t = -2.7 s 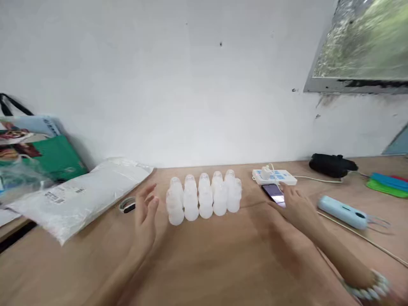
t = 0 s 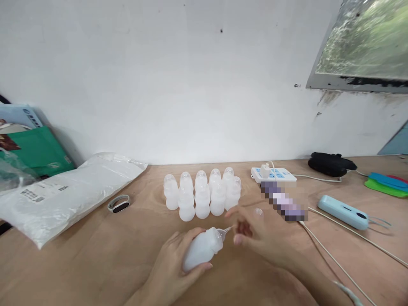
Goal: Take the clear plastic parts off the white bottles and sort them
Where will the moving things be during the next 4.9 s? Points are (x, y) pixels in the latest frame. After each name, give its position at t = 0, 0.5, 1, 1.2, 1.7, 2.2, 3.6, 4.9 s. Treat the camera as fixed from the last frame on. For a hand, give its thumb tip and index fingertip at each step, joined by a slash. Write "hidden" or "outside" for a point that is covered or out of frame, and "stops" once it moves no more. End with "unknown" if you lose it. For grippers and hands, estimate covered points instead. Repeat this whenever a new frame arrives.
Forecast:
white plastic baby bottle: (200, 251) (201, 256) (202, 254) (192, 260) (167, 212) (170, 211) stops
white plastic baby bottle: (171, 197) (171, 197) (171, 197) (171, 197) (171, 197) (171, 197) (171, 197) (149, 177)
clear dome cap: (170, 181) (170, 181) (170, 181) (170, 181) (170, 181) (170, 181) (170, 181) (145, 166)
clear screw ring: (215, 240) (219, 249) (217, 244) (217, 249) (224, 227) (220, 231) (236, 230) (234, 245)
clear silicone nipple: (224, 233) (225, 236) (226, 240) (225, 244) (232, 226) (230, 230) (201, 247) (205, 257)
left hand: (208, 263)/(205, 234) (216, 267)/(215, 251) (213, 269)/(211, 245) (204, 275)/(206, 257) (170, 208)/(165, 199) (172, 218)/(159, 204) (203, 241)/(199, 253) (155, 171)/(155, 162)
right hand: (227, 235)/(225, 221) (216, 261)/(207, 244) (219, 258)/(214, 220) (219, 261)/(210, 245) (227, 235)/(218, 221) (224, 240)/(225, 228) (241, 234)/(232, 230) (232, 226)/(227, 225)

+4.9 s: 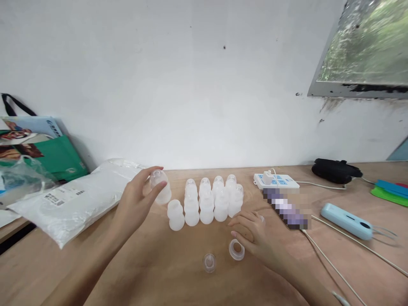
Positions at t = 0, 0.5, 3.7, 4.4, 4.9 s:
white plastic baby bottle: (162, 190) (179, 244) (170, 230) (178, 198) (178, 198)
clear dome cap: (156, 177) (226, 241) (255, 223) stops
clear screw ring: hidden (213, 237) (230, 233) (227, 233) (224, 235)
clear silicone nipple: hidden hidden (241, 233) (236, 232) (232, 235)
left hand: (165, 181)/(164, 172) (212, 241)/(222, 217) (170, 229)/(182, 214) unknown
right hand: (235, 233)/(230, 232) (218, 249)/(217, 237) (232, 241)/(226, 226) (229, 239)/(222, 226) (224, 245)/(225, 231)

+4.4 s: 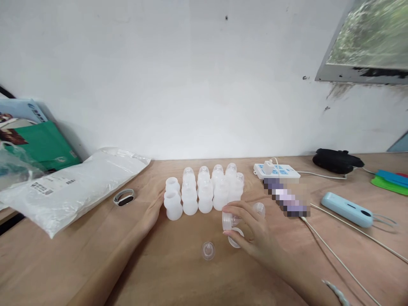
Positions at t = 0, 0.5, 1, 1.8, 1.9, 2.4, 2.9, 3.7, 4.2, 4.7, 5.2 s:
white plastic baby bottle: (189, 202) (189, 202) (189, 202) (189, 202) (189, 202) (189, 202) (189, 202) (190, 200) (203, 237) (187, 228) (189, 224)
clear dome cap: (189, 187) (189, 187) (189, 187) (189, 187) (189, 187) (189, 187) (189, 187) (197, 184) (228, 223) (263, 187) (259, 211)
clear screw ring: (227, 221) (223, 223) (212, 237) (216, 237) (229, 217) (247, 227) (246, 229) (246, 233) stops
clear screw ring: hidden hidden hidden hidden hidden hidden hidden hidden (218, 226) (198, 205) (200, 204)
clear silicone nipple: (236, 220) (231, 222) (218, 237) (209, 238) (204, 238) (196, 247) stops
right hand: (228, 227)/(221, 214) (223, 233)/(224, 219) (219, 247)/(212, 240) (220, 247)/(217, 225) (229, 228)/(226, 211) (261, 228)/(246, 229) (235, 216)/(231, 224) (200, 186)/(193, 184) (211, 231)/(218, 224) (257, 192)/(259, 184) (254, 211)/(257, 205)

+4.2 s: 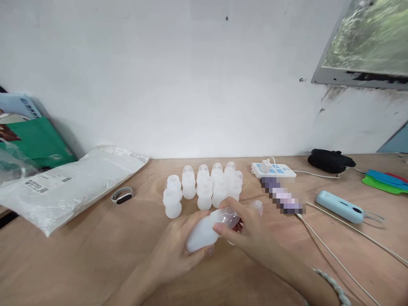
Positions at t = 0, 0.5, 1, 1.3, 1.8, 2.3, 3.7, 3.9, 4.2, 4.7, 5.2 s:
white plastic baby bottle: (203, 233) (188, 224) (190, 221) (204, 228) (205, 234) (203, 229) (192, 212) (191, 209) (190, 206) (188, 198) (188, 198)
clear dome cap: (228, 218) (262, 184) (258, 208) stops
clear screw ring: (218, 222) (199, 202) (200, 201) (219, 221) (222, 231) (221, 224) (231, 213) (231, 213) (230, 214) (220, 223) (211, 240)
clear silicone nipple: hidden (203, 193) (205, 194) (227, 218) (231, 229) (229, 222) (239, 212) (239, 212) (238, 213) (229, 223) (218, 240)
left hand: (206, 243)/(211, 214) (195, 225)/(202, 211) (201, 218)/(199, 202) (210, 239)/(208, 214) (218, 255)/(219, 226) (214, 247)/(213, 216) (197, 221)/(191, 212) unknown
right hand: (212, 227)/(218, 220) (256, 189)/(257, 181) (253, 208)/(255, 202) (219, 226)/(220, 216) (221, 240)/(216, 210) (222, 234)/(214, 218) (230, 219)/(225, 211) (230, 220)/(224, 210) (229, 220)/(224, 211) (220, 234)/(224, 221) (212, 254)/(215, 247)

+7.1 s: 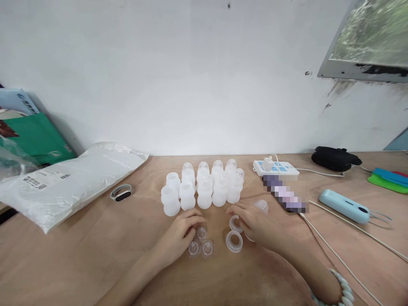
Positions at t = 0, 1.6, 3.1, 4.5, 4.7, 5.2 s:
white plastic baby bottle: (187, 196) (187, 196) (187, 196) (187, 196) (187, 196) (188, 180)
white plastic baby bottle: (188, 177) (214, 242) (208, 250) (183, 216) (184, 216) (188, 200)
clear dome cap: (187, 168) (244, 221) (274, 216) stops
clear screw ring: hidden (231, 229) (222, 240) (236, 214) stops
clear silicone nipple: hidden (241, 222) (232, 235) (245, 215) stops
left hand: (191, 229)/(210, 227) (224, 265)/(222, 246) (209, 264)/(208, 253) (180, 228)/(175, 214) (178, 237)/(180, 244) (186, 218)/(195, 214)
right hand: (244, 219)/(228, 219) (249, 200)/(250, 210) (224, 257)/(214, 221) (236, 220)/(235, 204) (235, 221)/(234, 206) (234, 223)/(232, 207)

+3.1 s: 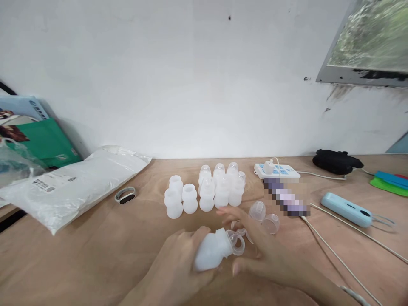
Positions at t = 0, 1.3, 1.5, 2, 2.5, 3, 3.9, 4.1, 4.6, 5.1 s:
white plastic baby bottle: (189, 199) (189, 199) (189, 199) (191, 183) stops
white plastic baby bottle: (211, 252) (186, 219) (187, 218) (191, 202) stops
clear screw ring: (224, 242) (238, 217) (237, 217) (236, 217) (235, 218) (227, 228) (225, 230) (225, 233) (227, 236) (250, 199)
clear silicone nipple: (234, 237) (247, 217) (247, 217) (245, 218) (244, 219) (236, 230) (233, 232) (236, 234) (234, 237) (208, 212)
left hand: (212, 266)/(211, 255) (183, 231)/(178, 216) (181, 239)/(183, 246) (188, 220)/(198, 216) (174, 214)/(164, 214) (228, 223)/(227, 240) (237, 232)/(229, 238) (232, 231)/(228, 237) (227, 234)/(228, 242) (207, 211)/(202, 216)
right hand: (226, 258)/(216, 223) (238, 222)/(237, 206) (237, 223)/(236, 208) (236, 225)/(234, 210) (235, 226)/(233, 210) (232, 239)/(228, 229) (231, 237)/(225, 233) (228, 240)/(225, 230) (233, 241)/(224, 225) (252, 207)/(248, 192)

